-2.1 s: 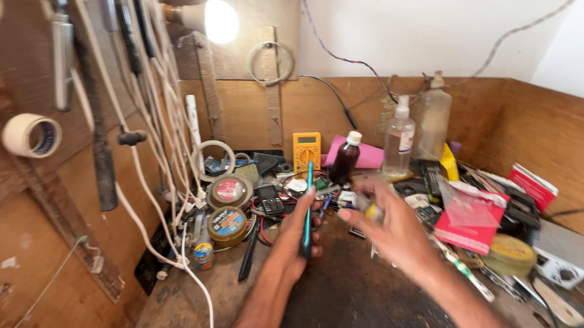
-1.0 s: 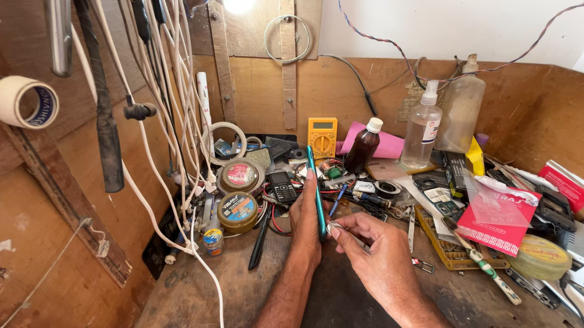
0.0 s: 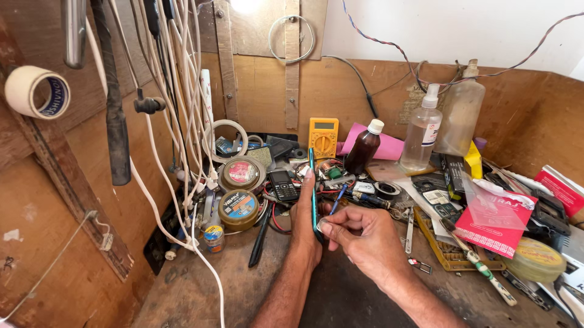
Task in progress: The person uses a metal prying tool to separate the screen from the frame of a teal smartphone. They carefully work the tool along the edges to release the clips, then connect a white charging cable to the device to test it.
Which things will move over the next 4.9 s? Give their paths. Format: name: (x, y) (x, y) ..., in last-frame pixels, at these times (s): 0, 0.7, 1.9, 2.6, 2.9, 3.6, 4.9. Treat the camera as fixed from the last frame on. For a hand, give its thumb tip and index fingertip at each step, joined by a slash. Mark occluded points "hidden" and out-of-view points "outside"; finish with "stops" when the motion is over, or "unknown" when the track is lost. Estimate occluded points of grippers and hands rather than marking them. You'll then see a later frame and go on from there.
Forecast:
teal smartphone: (315, 195) (309, 196) (303, 204) (307, 195) (305, 198) (320, 192) (311, 195)
flat metal prying tool with white and blue handle: (344, 228) hidden (346, 228) hidden hidden (375, 238) (372, 223)
left hand: (307, 176)/(327, 192) (307, 179)/(321, 191) (299, 178)/(323, 178) (293, 180)/(315, 187) (289, 181)/(320, 185) (328, 198)/(321, 183) (324, 171)/(320, 179)
right hand: (325, 228)/(324, 230) (327, 229)/(328, 219) (321, 226)/(319, 217) (325, 231)/(317, 221) (339, 225)/(332, 214) (366, 215)/(367, 216) (358, 211)/(359, 212)

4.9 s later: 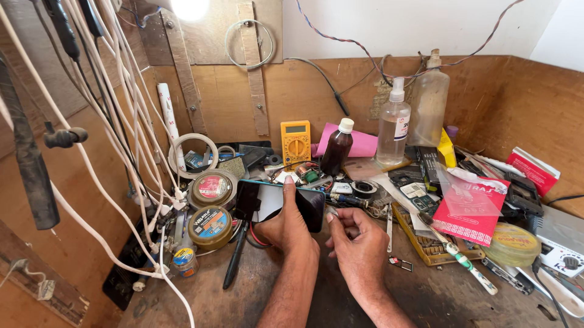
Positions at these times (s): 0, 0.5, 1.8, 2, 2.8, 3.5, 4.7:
left hand: (290, 179)/(288, 187) (291, 181)/(274, 198) (286, 184)/(279, 187) (285, 185)/(279, 189) (287, 184)/(273, 199) (292, 185)/(278, 205) (293, 187)/(273, 210)

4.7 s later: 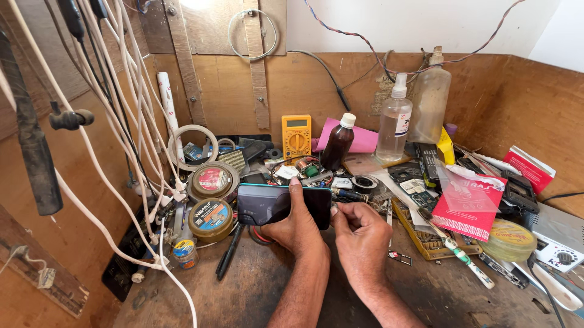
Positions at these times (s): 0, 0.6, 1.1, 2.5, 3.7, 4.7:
teal smartphone: (285, 206) (297, 193) (301, 195) (298, 193) (289, 194) (290, 194)
flat metal prying tool with white and blue handle: (349, 219) (368, 221) (373, 228) hidden (367, 233) (353, 222)
left hand: (295, 181)/(274, 205) (318, 181)/(285, 177) (324, 185)/(291, 178) (324, 184)/(290, 178) (298, 177)/(284, 169) (302, 178)/(282, 169)
right hand: (335, 209)/(335, 208) (352, 211)/(350, 204) (354, 220)/(352, 211) (348, 218)/(346, 210) (356, 207)/(354, 201) (338, 209)/(340, 208)

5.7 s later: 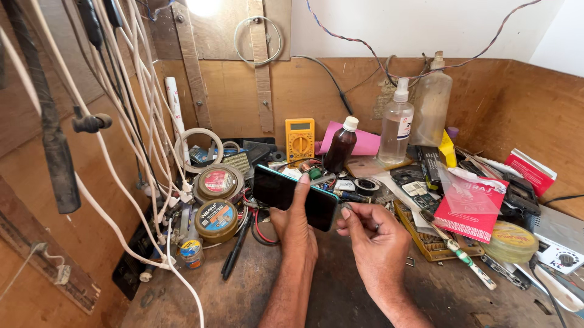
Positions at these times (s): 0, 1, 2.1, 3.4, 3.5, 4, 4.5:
teal smartphone: (295, 198) (292, 200) (299, 198) (307, 202) (305, 202) (307, 203) (311, 203)
flat metal prying tool with white and blue handle: (360, 221) (350, 218) (361, 224) (357, 222) (353, 225) (350, 224) (365, 245)
left hand: (304, 181)/(289, 173) (301, 180)/(287, 179) (305, 183)/(295, 174) (323, 183)/(294, 181) (323, 183)/(292, 181) (325, 183)/(286, 182) (333, 187)/(285, 182)

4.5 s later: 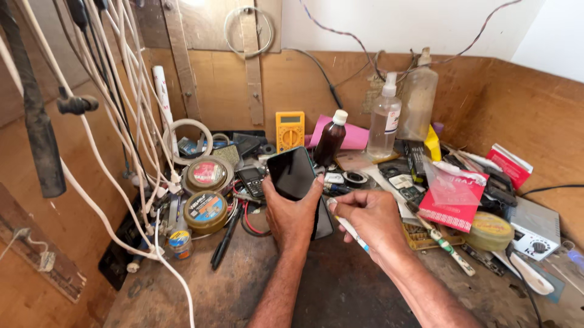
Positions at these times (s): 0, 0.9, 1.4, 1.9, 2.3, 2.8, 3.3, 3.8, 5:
flat metal prying tool with white and blue handle: (352, 232) (346, 205) (344, 196) (339, 198) (337, 191) (327, 195) (337, 182) (337, 180) (381, 226)
left hand: (322, 176)/(275, 172) (306, 172)/(287, 174) (300, 170)/(278, 170) (301, 173)/(287, 172) (303, 173)/(290, 176) (306, 174)/(289, 177) (308, 174)/(290, 174) (314, 175)/(291, 175) (296, 173)/(304, 176)
right hand: (330, 204)/(330, 206) (326, 203)/(326, 202) (330, 197)/(332, 190) (325, 200)/(326, 190) (325, 194)/(325, 192) (324, 193)/(325, 185) (325, 181)/(326, 178) (327, 177)/(328, 173) (327, 231)/(327, 201)

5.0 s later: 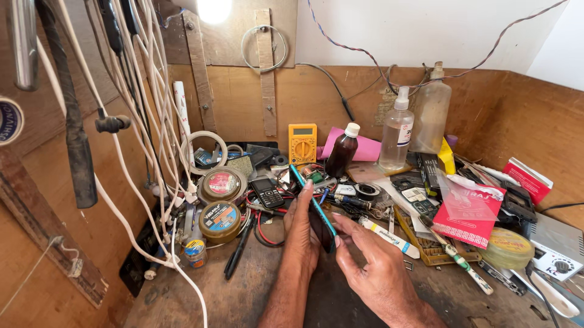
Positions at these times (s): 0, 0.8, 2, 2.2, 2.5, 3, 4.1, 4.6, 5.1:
teal smartphone: (315, 206) (317, 208) (324, 201) (321, 199) (317, 200) (317, 201) (320, 198) (338, 202) (342, 201)
left hand: (307, 185)/(316, 188) (312, 187)/(314, 186) (341, 220)/(327, 191) (335, 213)/(327, 192) (320, 202)/(333, 199) (319, 202)/(329, 201) (337, 219)/(325, 194) (362, 228)/(332, 184) (367, 236)/(312, 179)
right hand: (338, 243)/(339, 213) (339, 243)/(348, 199) (351, 230)/(363, 192) (360, 226)/(373, 193) (355, 237)/(358, 206) (347, 236)/(348, 204) (354, 238)/(358, 207) (353, 195)/(346, 183) (352, 193)/(348, 184)

